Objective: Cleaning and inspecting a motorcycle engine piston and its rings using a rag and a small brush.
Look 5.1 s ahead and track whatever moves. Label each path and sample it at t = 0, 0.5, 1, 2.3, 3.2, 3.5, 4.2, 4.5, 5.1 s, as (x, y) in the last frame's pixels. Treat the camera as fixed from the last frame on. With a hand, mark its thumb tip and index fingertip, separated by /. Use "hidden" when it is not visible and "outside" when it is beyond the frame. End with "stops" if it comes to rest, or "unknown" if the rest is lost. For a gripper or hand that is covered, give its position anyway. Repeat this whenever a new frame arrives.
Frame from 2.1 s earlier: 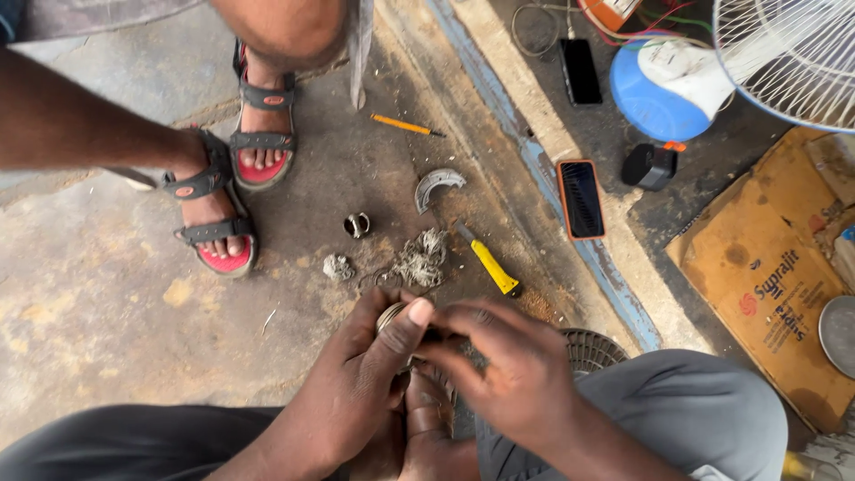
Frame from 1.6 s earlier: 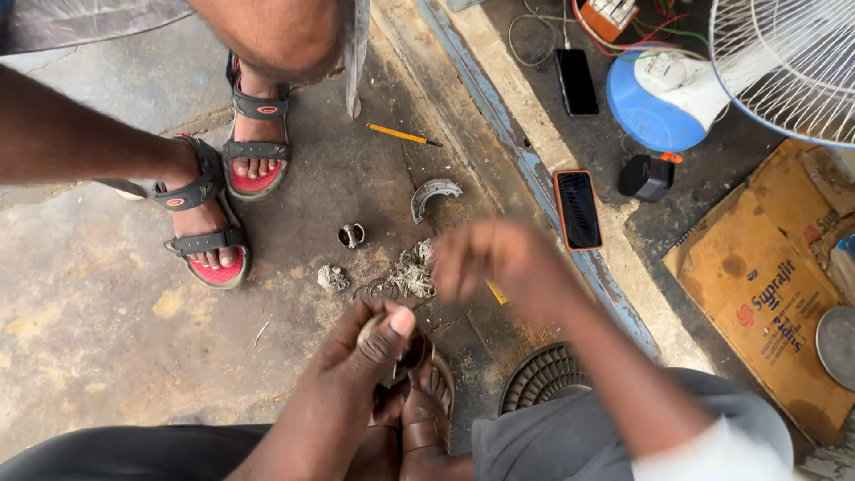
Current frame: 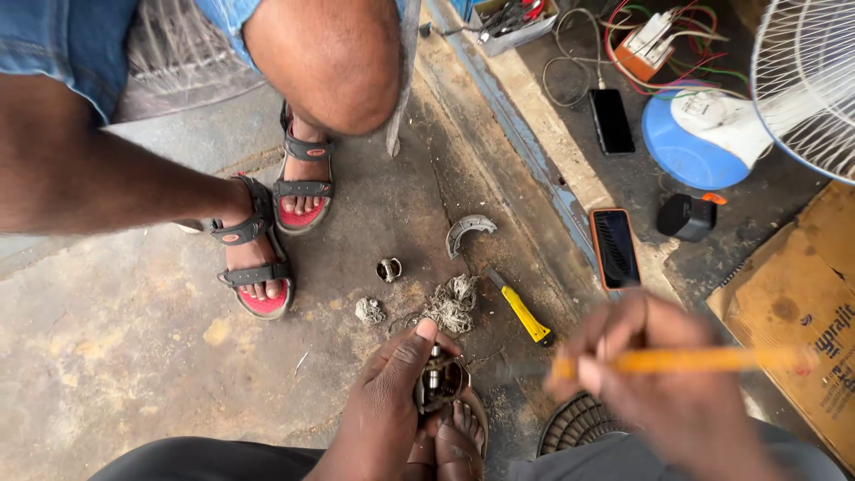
metal engine piston: (438, 379) (438, 417) (435, 414) (428, 418) (427, 418) (447, 425) (483, 416) (488, 425) (485, 425)
orange hacksaw blade: (661, 362) outside (455, 453) (428, 454) (422, 451) (459, 461) (654, 416) (690, 436) outside
left hand: (421, 325)/(454, 356) (415, 363)/(451, 394) (400, 356)/(446, 387) (397, 358)/(440, 391) (392, 365)/(439, 391) (420, 367)/(458, 405) (502, 466)/(492, 393) (515, 477)/(509, 409) (530, 467)/(514, 418)
right hand: (583, 366)/(606, 366) outside/(480, 464) outside/(470, 445) outside/(434, 476) outside/(440, 458) outside/(486, 470) (614, 417)/(608, 394) (627, 415)/(615, 407) (560, 464)/(571, 451)

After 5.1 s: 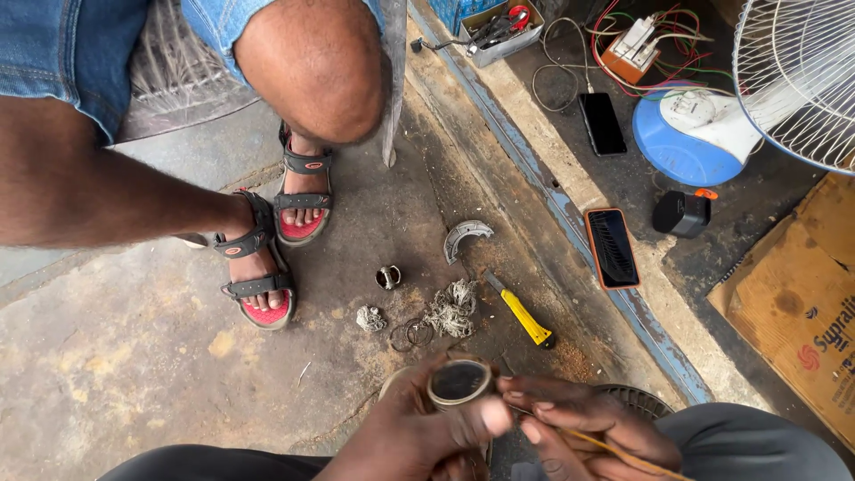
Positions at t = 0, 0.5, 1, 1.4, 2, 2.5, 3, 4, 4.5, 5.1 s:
metal engine piston: (461, 387) (472, 391) (481, 380) (491, 391) (490, 392) (485, 386) (443, 367) (477, 388) stops
orange hacksaw blade: (601, 444) (609, 436) (661, 436) (646, 447) (631, 449) (610, 447) (642, 445) (586, 468) (582, 476) (577, 471)
left hand: (502, 422)/(490, 382) (482, 383)/(488, 375) (490, 393)/(504, 374) (491, 408)/(511, 387) (486, 405)/(509, 387) (491, 400)/(512, 393) (476, 389)/(466, 354) (474, 389)/(483, 359) stops
right hand: (534, 423)/(543, 408) (547, 412)/(556, 392) (549, 402)/(558, 388) (568, 422)/(577, 400) (563, 424)/(565, 405) (554, 412)/(556, 402) (552, 415)/(558, 401) (537, 457)/(538, 428) (530, 462)/(533, 434) (527, 464)/(527, 427)

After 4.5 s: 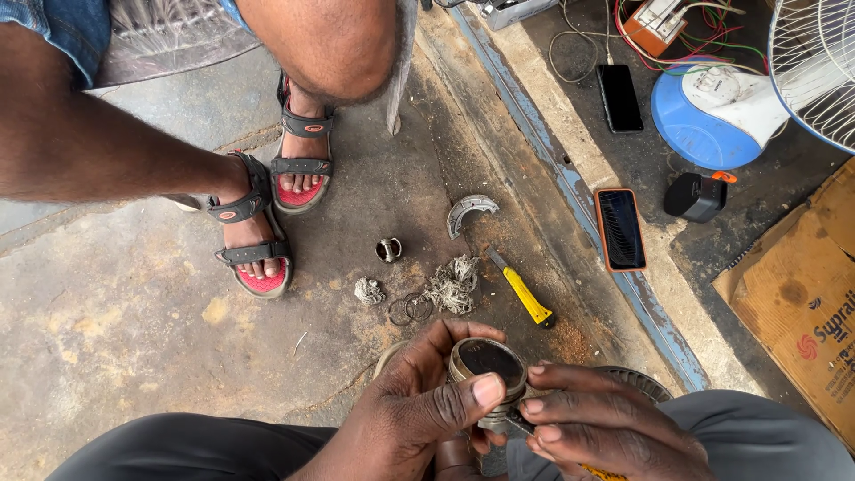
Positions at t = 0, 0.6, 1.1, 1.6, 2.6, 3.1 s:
metal engine piston: (489, 375) (484, 377) (483, 389) (473, 397) (467, 379) (469, 399)
orange hacksaw blade: (596, 469) (589, 463) (607, 459) (610, 460) (698, 391) (611, 353)
left hand: (488, 374)/(499, 342) (482, 377)/(495, 343) (475, 379)/(504, 355) (497, 398)/(508, 369) (461, 344)/(493, 351) (453, 345)/(499, 373)
right hand: (540, 452)/(546, 424) (534, 452)/(538, 416) (543, 443)/(551, 416) (547, 443)/(549, 418) (561, 405)/(555, 388) (540, 401)/(533, 378)

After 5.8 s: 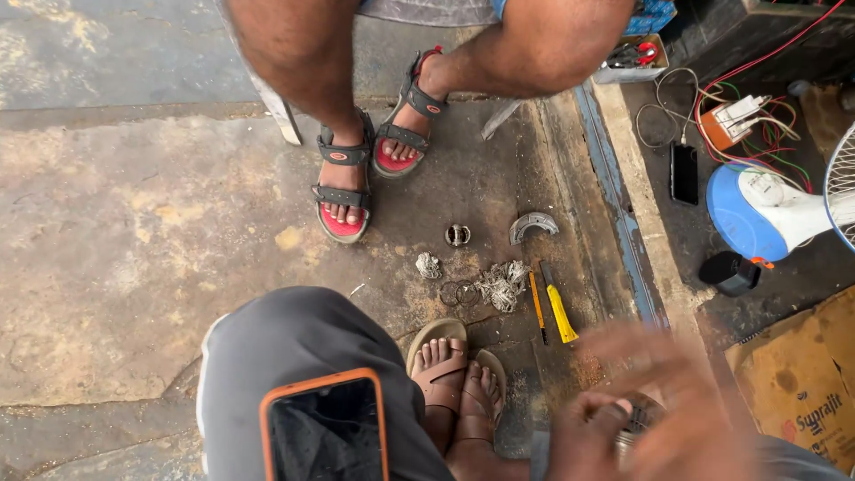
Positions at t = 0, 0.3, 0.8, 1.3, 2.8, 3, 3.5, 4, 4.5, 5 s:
metal engine piston: (636, 421) (593, 454) (584, 441) (568, 418) (576, 387) (570, 388) (570, 382) (573, 384) (580, 396) (576, 400)
orange hacksaw blade: (537, 303) (537, 303) (537, 303) (539, 297) (676, 413) (672, 409) (674, 398) (683, 391) (760, 410) (696, 400)
large wad of cotton thread rag: (502, 285) (502, 285) (483, 310) (518, 290) stops
left hand: (620, 402)/(619, 409) (584, 409)/(582, 409) (552, 396)/(578, 397) (512, 376)/(562, 378) (556, 364)/(572, 359) (549, 365)/(565, 359) (554, 363)/(568, 356) (552, 362)/(568, 356) (539, 359)/(583, 354) (534, 356)/(569, 350)

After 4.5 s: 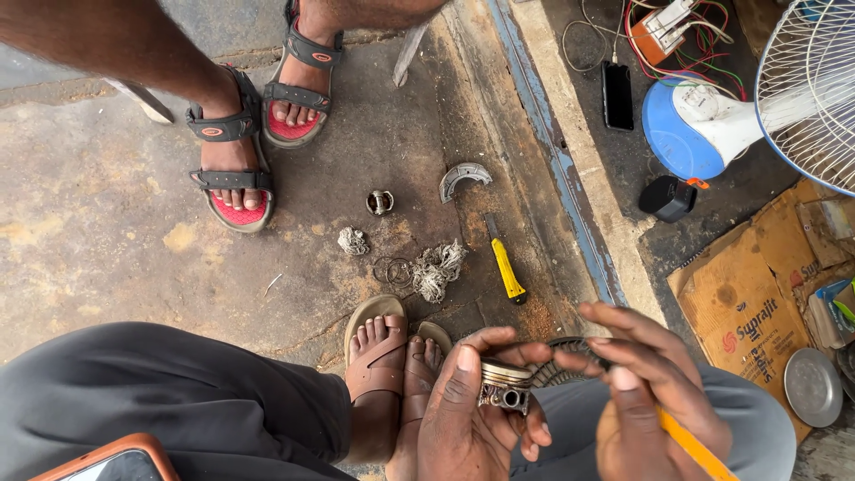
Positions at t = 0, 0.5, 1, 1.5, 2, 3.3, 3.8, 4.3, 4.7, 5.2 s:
metal engine piston: (504, 386) (500, 391) (512, 386) (511, 364) (524, 394) (503, 389) (497, 396) (475, 408) (473, 385) (449, 396)
orange hacksaw blade: (681, 436) (600, 446) (587, 440) (593, 435) (621, 429) (512, 201) (638, 332) (661, 390) (684, 448) (559, 470)
thin dark piston ring: hidden (505, 374) (517, 373) (543, 357) (551, 356) hidden hidden hidden hidden hidden
left hand: (456, 351)/(507, 336) (451, 349)/(491, 334) (476, 352)/(504, 340) (540, 387)/(508, 329) (504, 385)/(520, 355) (446, 358)/(507, 345) (446, 364)/(512, 352) (433, 356)/(497, 360) (415, 346)/(474, 340) (370, 342)/(469, 367)
right hand: (607, 364)/(601, 345) (540, 394)/(545, 374) (539, 390)/(553, 387) (560, 380)/(575, 373) (581, 359)/(593, 340) (519, 247)/(502, 239) (607, 365)/(606, 328) (580, 436)/(599, 423) (579, 415)/(584, 399) (517, 469)/(520, 441)

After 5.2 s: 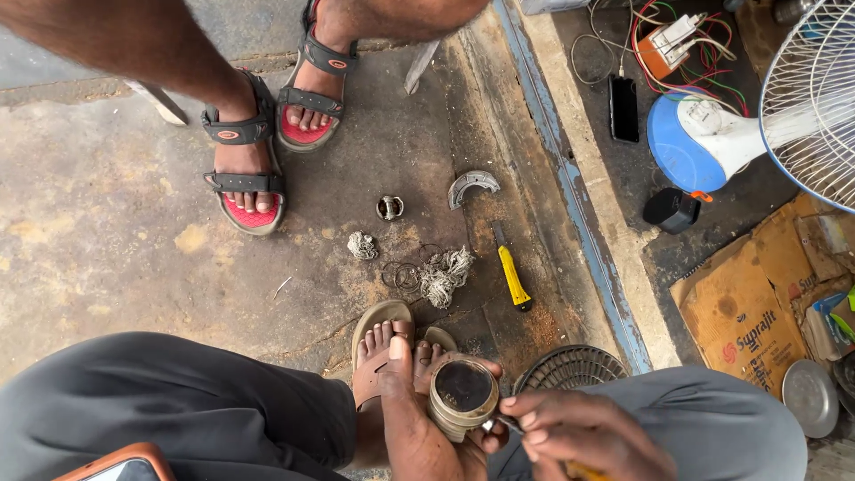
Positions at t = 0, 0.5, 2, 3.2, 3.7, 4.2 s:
metal engine piston: (464, 395) (467, 399) (468, 396) (491, 400) (498, 399) (496, 395)
orange hacksaw blade: (577, 468) (565, 463) (554, 474) hidden (659, 451) (605, 454)
left hand: (386, 340)/(483, 367) (401, 342)/(491, 380) (407, 338)/(491, 375) (456, 336)/(514, 382) (464, 348)/(519, 381) (460, 345)/(514, 373)
right hand: (532, 468)/(536, 440) (548, 454)/(526, 416) (538, 466)/(522, 425) (549, 407)/(545, 388) (562, 419)/(563, 403) (551, 420)/(553, 403)

